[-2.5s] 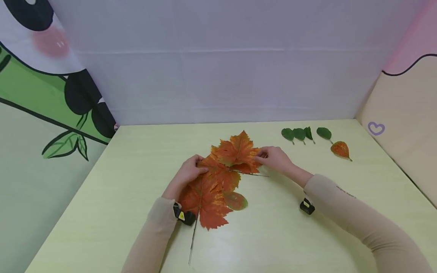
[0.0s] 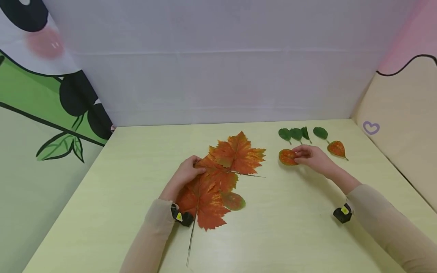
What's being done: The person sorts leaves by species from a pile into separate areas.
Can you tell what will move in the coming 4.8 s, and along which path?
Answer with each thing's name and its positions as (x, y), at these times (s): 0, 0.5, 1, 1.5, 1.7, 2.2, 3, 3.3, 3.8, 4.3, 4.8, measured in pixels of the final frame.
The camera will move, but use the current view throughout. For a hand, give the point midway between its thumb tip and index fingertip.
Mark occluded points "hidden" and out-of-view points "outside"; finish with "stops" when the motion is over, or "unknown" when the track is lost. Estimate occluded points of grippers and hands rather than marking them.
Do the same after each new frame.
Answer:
small orange oval leaf: (287, 157) (310, 153) (324, 151) stops
small orange-green oval leaf: (234, 202) (234, 202) (234, 202) (234, 202) (234, 202) (234, 202) (234, 202) (234, 202) (235, 202) (229, 199) (247, 173)
right hand: (286, 156) (308, 153) (321, 150) (323, 149) (324, 148) (302, 154) (256, 181) (244, 190) (234, 198) (231, 192) (243, 171)

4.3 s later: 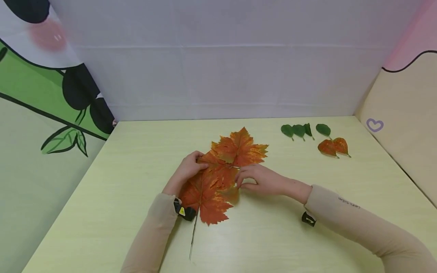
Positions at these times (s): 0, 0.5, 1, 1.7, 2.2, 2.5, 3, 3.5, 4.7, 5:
small orange-green oval leaf: (231, 195) (249, 170) (273, 155) (304, 149) (313, 149) stops
left hand: (201, 160) (201, 160) (201, 160) (201, 161) (201, 160) (201, 161) (201, 161) (201, 161) (193, 156) (184, 168)
right hand: (233, 187) (246, 167) (268, 150) (296, 140) (305, 140) (304, 139) (305, 138) (270, 144) (248, 151) (250, 150)

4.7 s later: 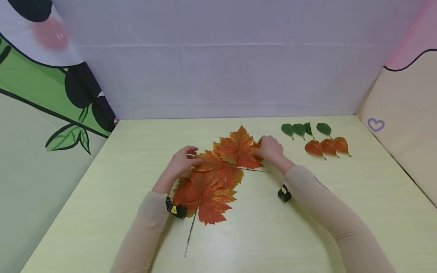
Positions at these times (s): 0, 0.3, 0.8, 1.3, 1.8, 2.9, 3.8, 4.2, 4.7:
large red-orange maple leaf: (203, 196) (203, 196) (201, 199) (195, 199) (194, 199) (182, 190) (155, 167) (146, 151) (148, 144)
left hand: (194, 154) (185, 166) (181, 194) (178, 191) (172, 195) (165, 179) (142, 159) (132, 144) (134, 136)
right hand: (249, 150) (251, 149) (253, 146) (255, 146) (258, 146) stops

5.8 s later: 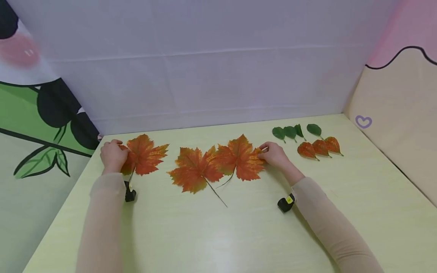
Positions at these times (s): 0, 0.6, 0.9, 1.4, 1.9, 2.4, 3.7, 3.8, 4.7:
large orange maple leaf: (197, 168) (197, 168) (197, 168) (197, 168) (200, 170) (200, 169) (194, 159) (192, 158) (190, 150)
left hand: (120, 146) (125, 152) (142, 157) (173, 168) (183, 177) (181, 175) (179, 161) (178, 161) (171, 146)

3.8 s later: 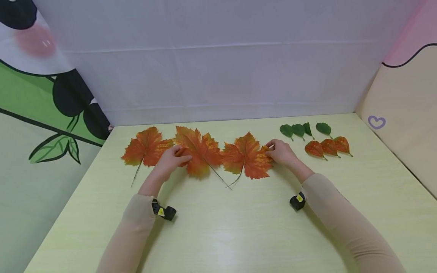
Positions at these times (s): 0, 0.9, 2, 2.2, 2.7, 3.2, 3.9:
large orange maple leaf: (247, 155) (247, 156) (249, 151) (251, 148) (251, 139) stops
left hand: (184, 154) (178, 140) (174, 140) (174, 141) (175, 143) (175, 143) (171, 143)
right hand: (260, 150) (261, 149) (260, 140) (261, 135) (264, 130) (266, 133) (265, 134)

